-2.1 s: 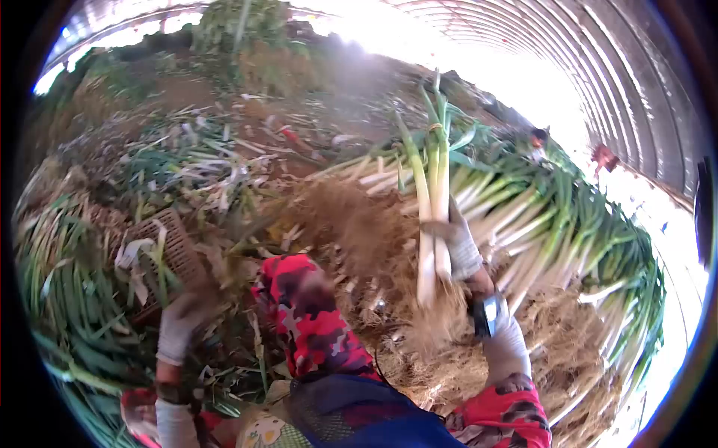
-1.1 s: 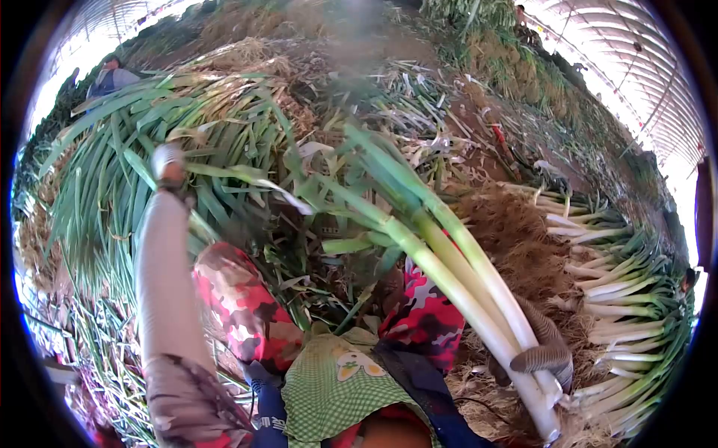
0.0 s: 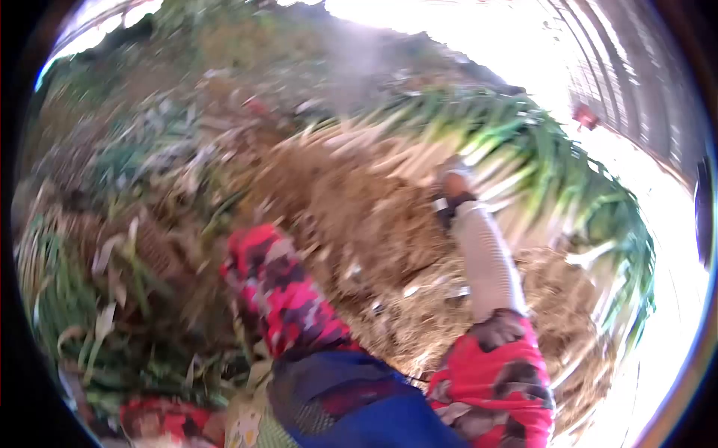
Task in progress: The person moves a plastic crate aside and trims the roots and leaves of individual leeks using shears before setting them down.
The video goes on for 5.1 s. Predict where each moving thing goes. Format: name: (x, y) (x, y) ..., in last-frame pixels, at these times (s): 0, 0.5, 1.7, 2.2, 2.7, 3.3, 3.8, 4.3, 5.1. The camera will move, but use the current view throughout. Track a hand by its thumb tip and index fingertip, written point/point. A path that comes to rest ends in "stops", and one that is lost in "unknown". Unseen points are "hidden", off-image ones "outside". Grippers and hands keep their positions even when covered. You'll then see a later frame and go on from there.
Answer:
handful of leek leaf scraps: hidden (212, 350) (179, 331) (159, 267) hidden hidden hidden hidden hidden
handful of leek leaf scraps: hidden hidden hidden (249, 375) (249, 375) (249, 364) (193, 317) hidden hidden
left hand: (99, 342)/(101, 342) (163, 375)/(168, 380) (192, 343)/(197, 350) (154, 250)/(154, 248) (204, 358)/(186, 353) (250, 381)/(227, 384) (217, 333)/(213, 330) unknown
right hand: (442, 165)/(457, 162) (181, 259)/(180, 236) (189, 342)/(193, 329) (183, 267)/(184, 268) (243, 360)/(247, 359) (257, 351)/(258, 332) (206, 325)/(204, 320) unknown

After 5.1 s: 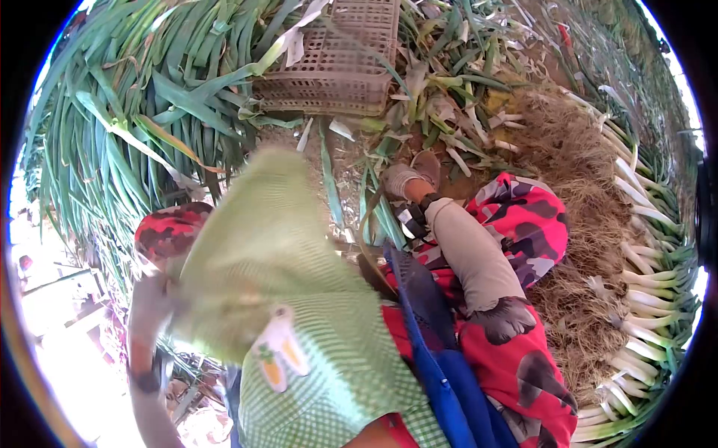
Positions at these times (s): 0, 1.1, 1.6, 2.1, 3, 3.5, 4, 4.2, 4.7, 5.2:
brown plastic crate: (331, 56) (331, 56) (331, 56) (350, 39) (345, 44) (347, 48) stops
clump of leek leaves and peels: hidden hidden (457, 102) (457, 102) (437, 46) (448, 13) hidden hidden hidden hidden
left hand: (193, 302)/(185, 285) (256, 89)/(257, 78) (275, 89)/(277, 81) (309, 51)/(307, 30) (319, 47)/(308, 34) (318, 48)/(309, 35) (318, 45)/(310, 33) (317, 47)/(307, 36) (315, 50)/(305, 39) (313, 50)/(311, 33)
right hand: (388, 186)/(389, 181) (354, 209)/(380, 193) (364, 189)/(368, 183) (493, 94)/(495, 98) (421, 59)/(433, 58) (455, 31)/(461, 21) (455, 114)/(464, 111) (476, 71)/(481, 72) (424, 46)/(427, 48) outside

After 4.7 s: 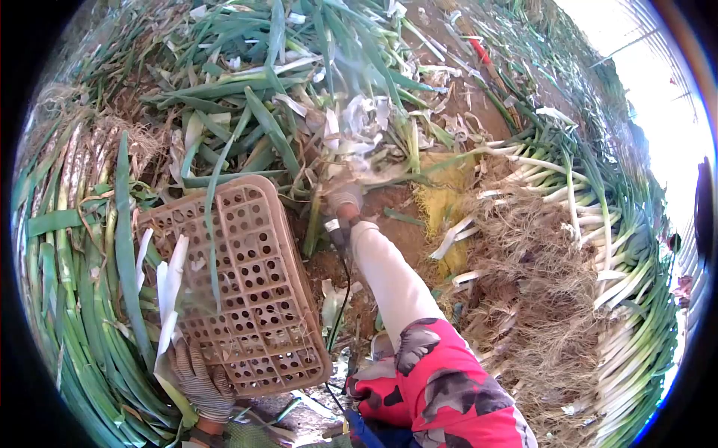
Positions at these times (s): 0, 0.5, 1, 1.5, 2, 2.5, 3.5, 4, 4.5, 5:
left hand: (218, 369)/(190, 344) (214, 367)/(191, 343) (214, 366)/(195, 344) (245, 386)/(217, 376) (393, 435)/(399, 425) (326, 418)/(323, 415) outside outside/(353, 446) outside unknown
right hand: (328, 184)/(332, 183) (340, 121)/(333, 102) (414, 330)/(416, 312) (513, 342)/(537, 269) outside (375, 436)/(376, 429) unknown

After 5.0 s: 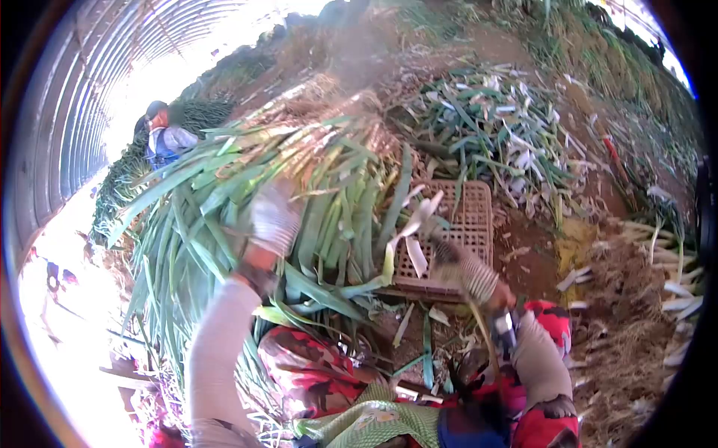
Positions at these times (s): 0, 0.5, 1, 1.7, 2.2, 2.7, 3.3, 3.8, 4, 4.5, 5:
black-handled trimming tool: (440, 244) (431, 250) (447, 293) (447, 294) (458, 233) (453, 237) hidden hidden hidden hidden (420, 281)
leek: hidden (296, 164) (407, 282) (422, 286) (439, 276) (444, 265) (446, 260) stops
left hand: (303, 206)/(293, 186) (253, 204)/(248, 193) (391, 339)/(377, 316) (413, 335)/(396, 322) (430, 323)/(424, 313) (443, 303)/(432, 286) outside outside outside outside (399, 287)/(385, 274)
right hand: (429, 276)/(434, 252) (423, 277)/(432, 257) (436, 324)/(461, 302) (441, 318)/(463, 296) (461, 255)/(472, 241) (459, 251)/(465, 234) (458, 306)/(465, 282) (453, 304)/(456, 277) (450, 305)/(451, 278) (443, 310)/(439, 279) (428, 308)/(440, 284)

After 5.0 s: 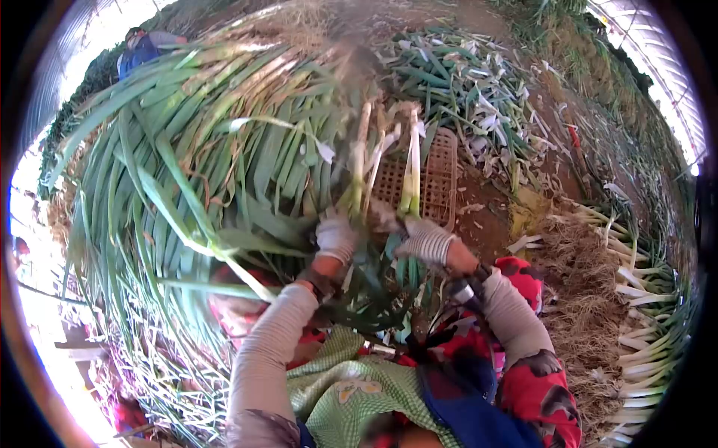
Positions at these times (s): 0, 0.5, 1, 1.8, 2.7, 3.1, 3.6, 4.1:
black-handled trimming tool: (387, 217) (395, 205) (397, 194) (410, 174) (452, 168) (471, 189) (441, 173) (390, 186)
leek: (356, 193) (372, 197) (380, 205) (382, 213) (393, 186) stops
left hand: (360, 224)/(345, 209) (373, 228)/(366, 220) (386, 241)/(380, 227) (373, 257)/(374, 242) (402, 212)/(391, 201) (403, 111)/(399, 100) (274, 132)/(262, 112) (151, 79)/(140, 84)
right hand: (396, 248)/(406, 223) (404, 231)/(415, 213) (402, 223)/(413, 207) (409, 199)/(419, 187) (441, 198)/(453, 186) (469, 213)/(477, 200) (427, 207)/(440, 180) (398, 230)/(401, 200)

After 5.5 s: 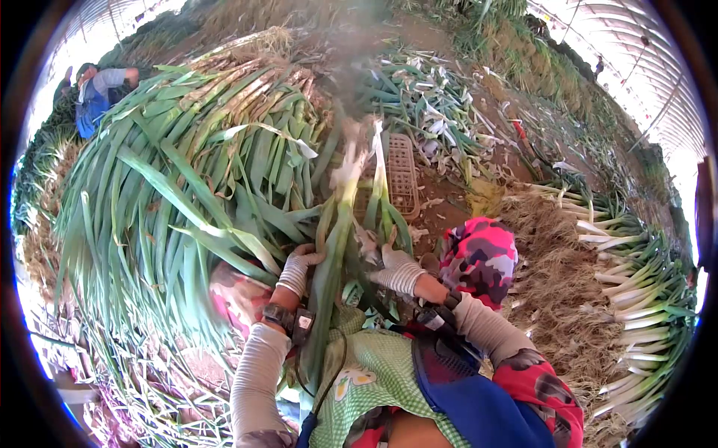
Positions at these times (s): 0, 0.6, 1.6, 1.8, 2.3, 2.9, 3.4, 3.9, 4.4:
black-handled trimming tool: (368, 249) (378, 176) (360, 188) (378, 169) (340, 183) (369, 171) (361, 180) (384, 189) (362, 243)
leek: (341, 218) (345, 213) (361, 195) stops
leek: hidden hidden hidden hidden (212, 125) (219, 120) (223, 121) (284, 165) (307, 203)
left hand: (318, 251)/(322, 244) (340, 250)/(333, 239) (316, 169)/(314, 168) (222, 131)/(214, 131) (204, 143)/(191, 136) (202, 157)/(195, 153) (206, 151)/(193, 148) (288, 186)/(283, 184) (291, 214)/(305, 214)
right hand: (372, 272)/(390, 252) (386, 193)/(390, 186) (375, 209)/(378, 191) (376, 205)/(380, 184) (349, 210)/(350, 182) (361, 214)/(369, 193) (365, 216)/(369, 191) (387, 230)/(392, 204) (377, 278)/(382, 251)

